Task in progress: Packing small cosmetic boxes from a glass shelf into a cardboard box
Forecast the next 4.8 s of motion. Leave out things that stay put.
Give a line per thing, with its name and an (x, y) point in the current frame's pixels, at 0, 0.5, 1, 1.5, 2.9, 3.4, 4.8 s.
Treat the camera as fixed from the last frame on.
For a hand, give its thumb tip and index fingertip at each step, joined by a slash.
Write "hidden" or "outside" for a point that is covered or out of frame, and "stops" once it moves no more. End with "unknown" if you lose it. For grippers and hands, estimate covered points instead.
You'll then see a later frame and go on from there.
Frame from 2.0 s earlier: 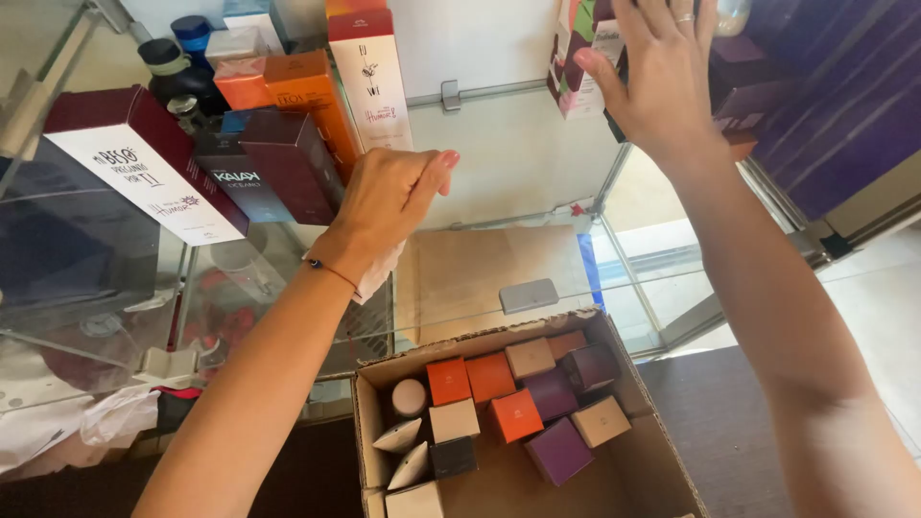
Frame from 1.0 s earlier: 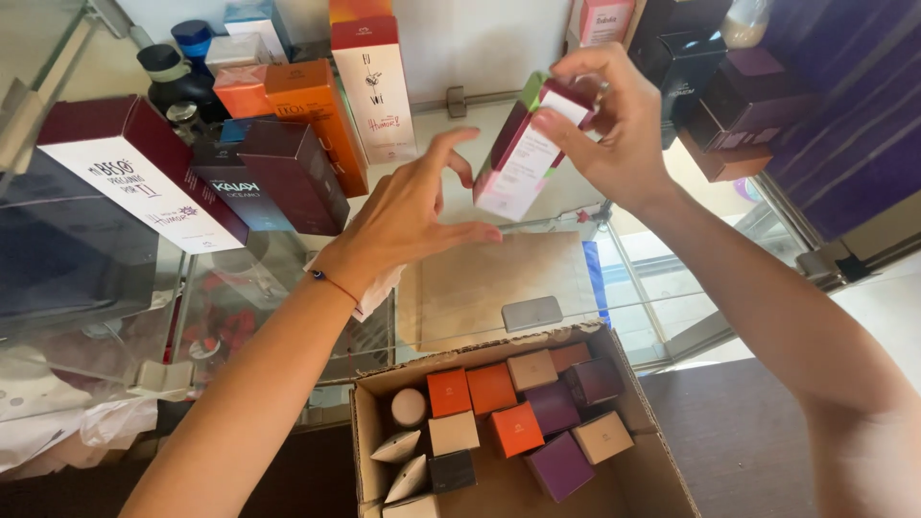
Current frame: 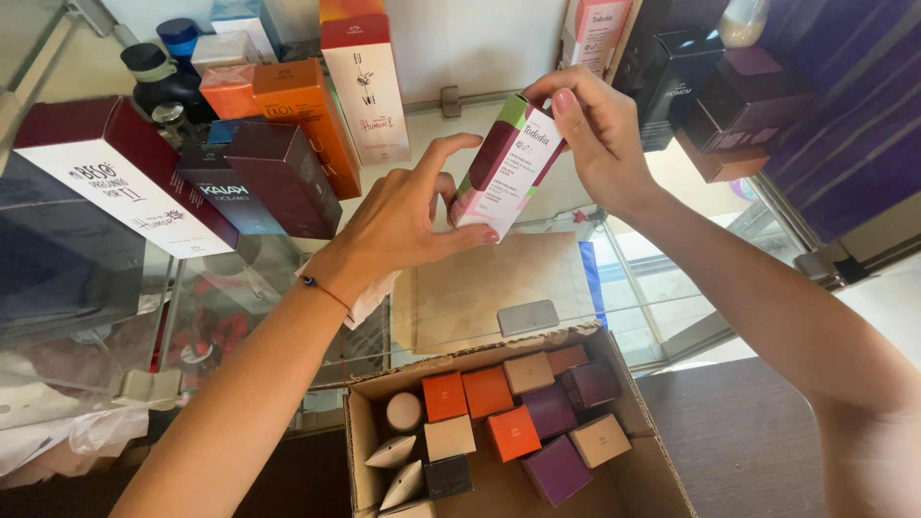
white, burgundy and green Tododia box: (509, 167) (509, 166) (512, 171) (477, 139) (542, 172) (502, 517) (493, 487)
left hand: (493, 242)/(481, 142) (490, 234)/(479, 143) (495, 246)/(474, 156) (428, 153)/(454, 160) (449, 221)/(451, 152) (441, 166)/(443, 167) (434, 165)/(440, 177)
right hand: (559, 98)/(528, 100) (554, 104)/(531, 99) (541, 107)/(519, 106) (533, 133)/(517, 78) (594, 150)/(605, 128) outside (650, 102)/(682, 10)

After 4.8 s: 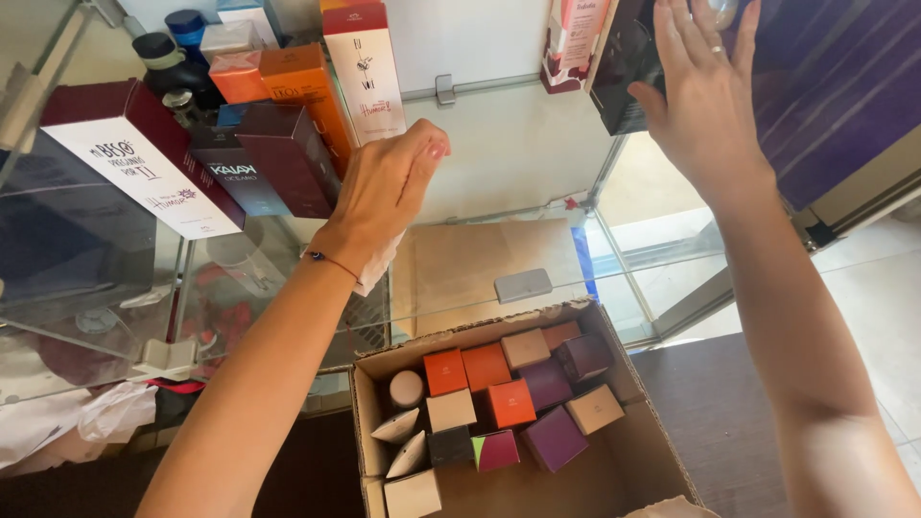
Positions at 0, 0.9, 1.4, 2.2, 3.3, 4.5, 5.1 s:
black Homem box: (626, 75) (487, 136) (501, 159) (505, 166) (476, 109) (497, 120) (522, 163)
left hand: (431, 145)/(437, 158) (493, 236)/(455, 93) (494, 257)/(474, 113) (496, 264)/(479, 120) (436, 162)/(421, 117) (473, 188)/(446, 187) (459, 230)/(472, 117)
right hand: (632, 84)/outside (491, 101)/(496, 61) (530, 76)/(520, 93) (525, 85)/(520, 95) (549, 81)/(516, 39) (528, 90)/(510, 52) (559, 131)/(543, 125)

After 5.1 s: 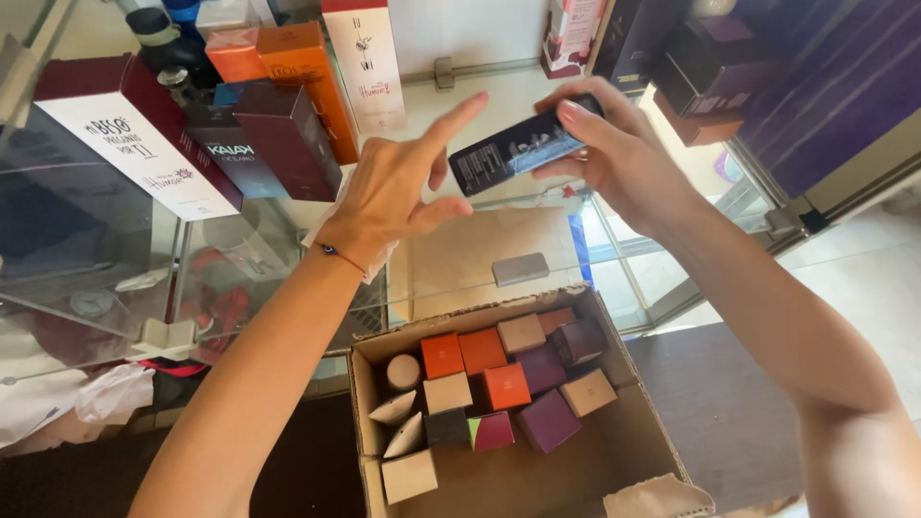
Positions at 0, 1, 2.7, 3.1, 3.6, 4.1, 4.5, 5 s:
black Homem box: (525, 145) hidden hidden hidden (419, 507) stops
white and red Humor box: (364, 63) (364, 63) (364, 63) (364, 63) (364, 63) (364, 63) (453, 92) (565, 177)
left hand: (461, 214)/(474, 100) (467, 175)/(457, 151) (467, 162)/(453, 169) (466, 161)/(452, 169) (456, 143)/(421, 169) (454, 145)/(407, 174) (482, 165)/(438, 167) (553, 292)/(483, 178)
right hand: (561, 115)/(546, 109) outside outside outside/(396, 510) (425, 345)/(447, 351) (382, 65)/outside (448, 91)/(469, 45) (603, 124)/(609, 115)

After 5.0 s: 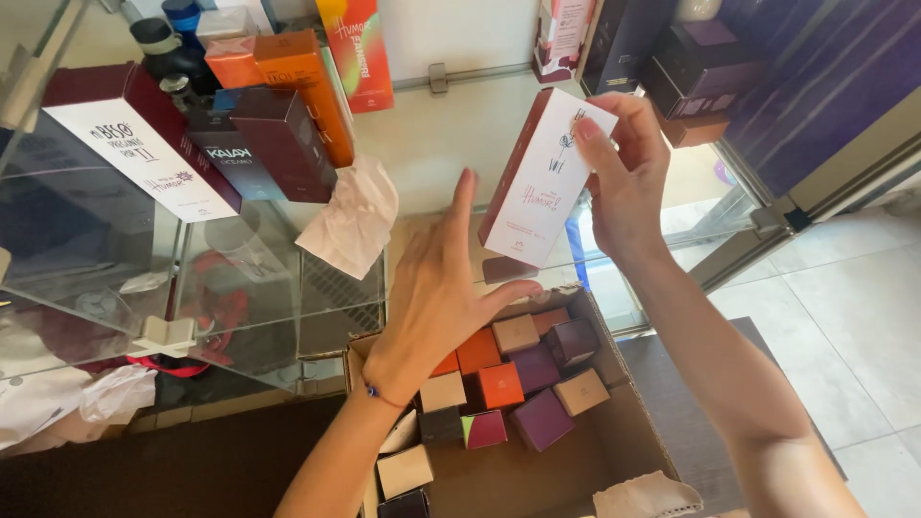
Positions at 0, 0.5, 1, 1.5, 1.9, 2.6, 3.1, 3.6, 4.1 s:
white and red Humor box: (547, 177) (511, 183) (491, 180) (467, 201) (470, 201) (567, 304) (476, 495) (458, 461) (459, 447)
left hand: (538, 289)/(467, 178) (509, 262)/(456, 207) (482, 260)/(423, 218) (381, 238)/(430, 224) (424, 244)/(430, 225) (494, 362)/(477, 339) (453, 316)/(464, 299) (435, 310)/(451, 297) (455, 333)/(479, 314)
right hand: (581, 125)/(589, 116) (589, 125)/(561, 124) (580, 136)/(555, 126) (532, 173)/(523, 118) (533, 164)/(521, 123) (559, 295)/(571, 210) outside/(436, 486) (455, 452)/(442, 451) (461, 336)/(470, 327)

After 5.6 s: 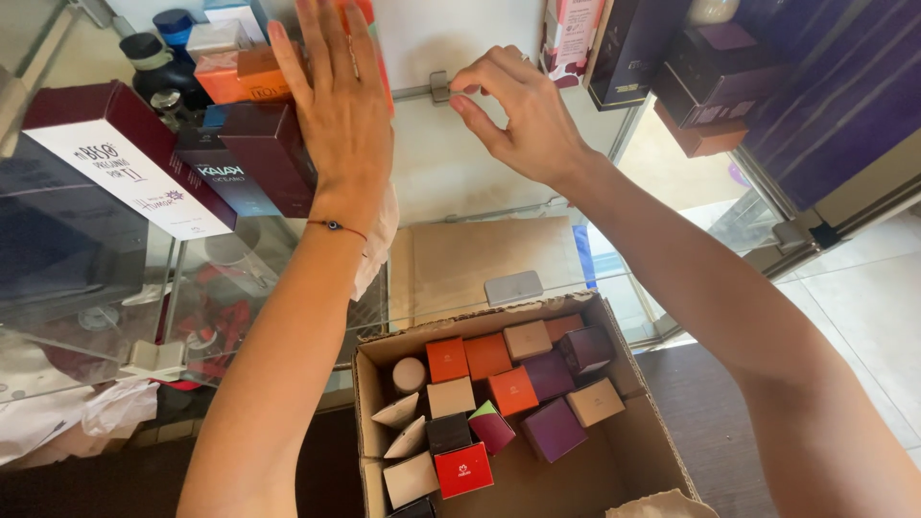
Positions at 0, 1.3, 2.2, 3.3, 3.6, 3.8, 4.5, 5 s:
pink, orange and yellow Humor box: (371, 50) (456, 83) (490, 87) (493, 93) (493, 86) (482, 73) (477, 110) (479, 106)
left hand: (346, 72)/outside (445, 107)/(454, 65) (469, 186)/(459, 59) (507, 204)/(469, 67) (502, 164)/(459, 67) (475, 136)/(439, 60) (442, 102)/(487, 127) (442, 97)/(477, 112)
right hand: (456, 96)/(458, 93) (447, 117)/(450, 25) (501, 36)/(498, 10) (546, 19)/(512, 21) (543, 19)/(515, 11) (558, 20)/(540, 4) (524, 23)/(505, 24) (530, 28)/(508, 35)

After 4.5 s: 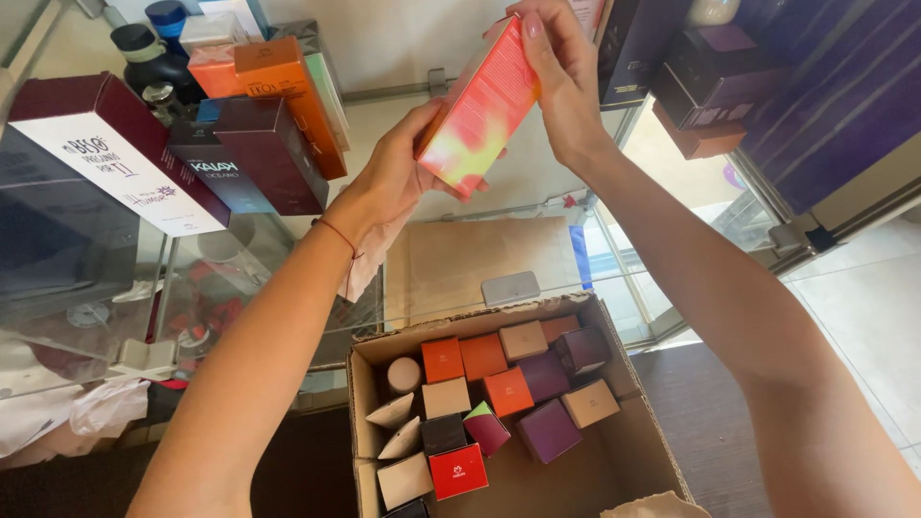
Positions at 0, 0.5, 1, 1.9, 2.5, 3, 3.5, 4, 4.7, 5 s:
pink, orange and yellow Humor box: (479, 109) (481, 106) (533, 155) (535, 499) (515, 471) (517, 461) stops
tall navy Essencial box: (632, 50) (632, 50) (632, 50) (632, 50) (632, 50) (632, 50) (621, 56) (577, 71) (496, 116) (494, 121)
left hand: (444, 101)/(489, 127) (444, 96)/(479, 112) (519, 194)/(502, 112) (453, 122)/(451, 102) (457, 123)/(449, 116) (452, 122)/(444, 126) (456, 124)/(446, 128) (465, 135)/(449, 131) (477, 159)/(437, 162) (470, 156)/(429, 164)
right hand: (529, 23)/(509, 23) (534, 27)/(512, 34) (558, 120)/(545, 93) outside/(489, 494) (518, 494)/(472, 441) (566, 152)/(571, 134) (627, 49)/outside (571, 52)/outside (555, 27)/(546, 39) (565, 26)/(552, 53)

